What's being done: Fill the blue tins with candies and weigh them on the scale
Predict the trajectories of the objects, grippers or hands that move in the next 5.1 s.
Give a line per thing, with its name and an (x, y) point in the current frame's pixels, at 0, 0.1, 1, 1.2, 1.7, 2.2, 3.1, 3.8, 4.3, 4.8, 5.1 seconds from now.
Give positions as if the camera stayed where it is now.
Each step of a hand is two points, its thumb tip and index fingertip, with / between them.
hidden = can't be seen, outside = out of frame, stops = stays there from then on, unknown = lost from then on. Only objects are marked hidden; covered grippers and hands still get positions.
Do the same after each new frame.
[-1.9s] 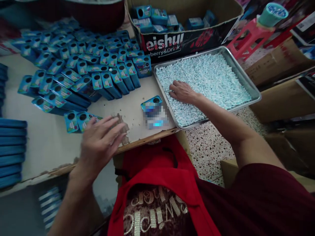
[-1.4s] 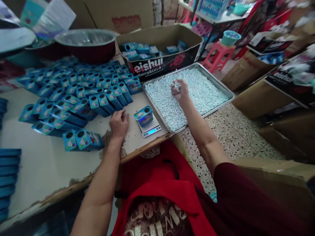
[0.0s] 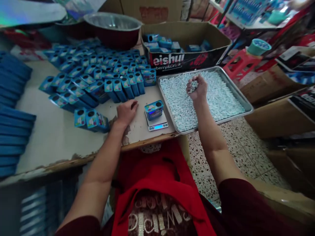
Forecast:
blue candy tin: (154, 110) (154, 110) (154, 110) (154, 110) (154, 110) (154, 110) (157, 109) (167, 95) (178, 95) (166, 98) (152, 110)
handful of pale blue candies: (194, 86) (194, 85) (175, 87) hidden hidden hidden hidden hidden hidden hidden hidden
handful of pale blue candies: hidden hidden hidden hidden hidden hidden hidden (193, 85) (189, 84) (201, 90) (192, 98)
left hand: (136, 105)/(137, 102) (137, 105)/(137, 102) (138, 105)/(139, 105) (138, 104)/(140, 105) (138, 104)/(140, 104) (137, 100)/(137, 100) (159, 100)/(159, 98) (169, 99)/(167, 89) (178, 101)/(178, 91) (168, 102)/(166, 92) (156, 111)/(152, 103)
right hand: (196, 68)/(194, 80) (201, 66)/(195, 80) (173, 70)/(175, 85) (169, 67)/(165, 82) (157, 73)/(158, 91) (158, 76)/(154, 94) (188, 110)/(190, 101) (198, 64)/(192, 80) (200, 57)/(187, 75) (196, 72)/(200, 83) (183, 90)/(189, 92)

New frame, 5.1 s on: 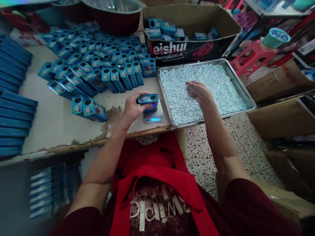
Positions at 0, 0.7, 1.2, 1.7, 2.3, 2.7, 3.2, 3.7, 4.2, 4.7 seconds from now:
handful of pale blue candies: (191, 91) hidden hidden (183, 92) (181, 93) (180, 94) (178, 94) hidden hidden hidden
left hand: (153, 104)/(149, 95) (138, 94)/(136, 92) (136, 97)/(138, 93) (137, 98)/(140, 95) (140, 99)/(141, 93) (140, 98)/(142, 94) (138, 96)/(140, 94) (136, 97)/(139, 94) stops
right hand: (183, 83)/(188, 85) (186, 74)/(188, 84) (178, 90)/(181, 91) (174, 83)/(181, 85) (157, 100)/(155, 95) (174, 76)/(180, 77) (168, 88)/(171, 89) (152, 98)/(154, 96) stops

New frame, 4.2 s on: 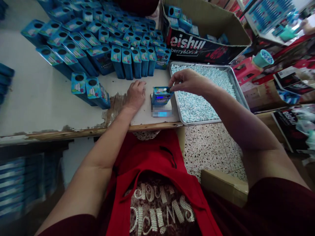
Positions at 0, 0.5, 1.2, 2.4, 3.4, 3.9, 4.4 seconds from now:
blue candy tin: (161, 96) (161, 96) (161, 96) (161, 96) (161, 96) (162, 90) outside
left hand: (143, 88)/(146, 84) (143, 89)/(146, 85) (143, 89)/(145, 86) (143, 89)/(146, 86) (146, 85)/(143, 84) (155, 91)/(162, 81) outside
right hand: (166, 94)/(171, 87) (164, 92)/(170, 87) (179, 83)/(185, 85) (179, 82)/(180, 81) (185, 92)/(182, 91) (185, 89)/(186, 89) (173, 75)/(171, 71)

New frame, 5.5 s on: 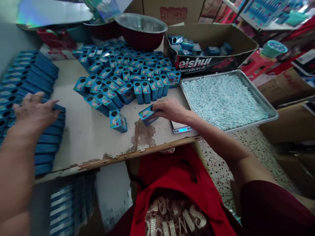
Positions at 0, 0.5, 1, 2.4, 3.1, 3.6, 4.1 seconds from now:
blue candy tin: (149, 115) (185, 115) (185, 115) (202, 104) (190, 110) (183, 117) (183, 117)
handful of pale blue candies: hidden hidden hidden (223, 92) (215, 100) (212, 107) (203, 105)
right hand: (155, 114)/(157, 115) (203, 103)/(202, 103) (200, 100)/(203, 95) (246, 67)/(219, 82) (217, 91)/(220, 91) (202, 102)/(206, 102) (191, 102)/(196, 102)

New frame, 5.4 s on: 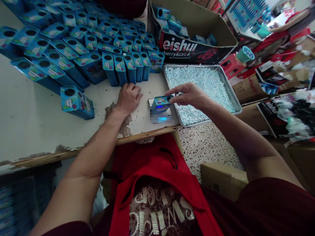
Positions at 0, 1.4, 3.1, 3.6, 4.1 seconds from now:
blue candy tin: (161, 104) (161, 104) outside hidden hidden
blue candy tin: (77, 102) (77, 102) (107, 95) (162, 101) (163, 101)
left hand: (146, 94)/(140, 93) (154, 92)/(149, 85) outside unknown
right hand: (165, 101)/(165, 96) (177, 87)/(178, 86) (114, 91)/(118, 95) (169, 102)/(166, 103) (189, 89)/(194, 93)

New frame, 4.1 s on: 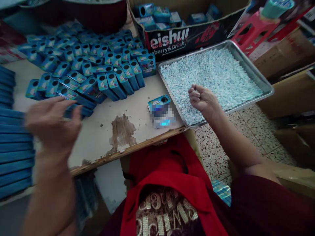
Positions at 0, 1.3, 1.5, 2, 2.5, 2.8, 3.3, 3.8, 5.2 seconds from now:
blue candy tin: (160, 106) (160, 106) (160, 106) (160, 106) (160, 106) (160, 106) (172, 95) (174, 85) (163, 106)
handful of pale blue candies: (195, 94) (168, 85) (165, 89) (188, 80) hidden hidden hidden hidden hidden
left hand: (90, 110)/(84, 105) (145, 97)/(144, 94) (147, 97)/(144, 94) (147, 96)/(144, 95) (144, 95)/(142, 96) (136, 92)/(137, 95) (166, 98)/(163, 90) (165, 92)/(167, 87) (142, 117)/(132, 107)
right hand: (188, 84)/(195, 87) (157, 68)/(160, 71) (155, 72)/(157, 76) (182, 69)/(182, 67) (183, 80)/(180, 81) (179, 84)/(179, 84) (178, 68)/(176, 85) (180, 75)/(178, 87) (167, 89)/(170, 93)

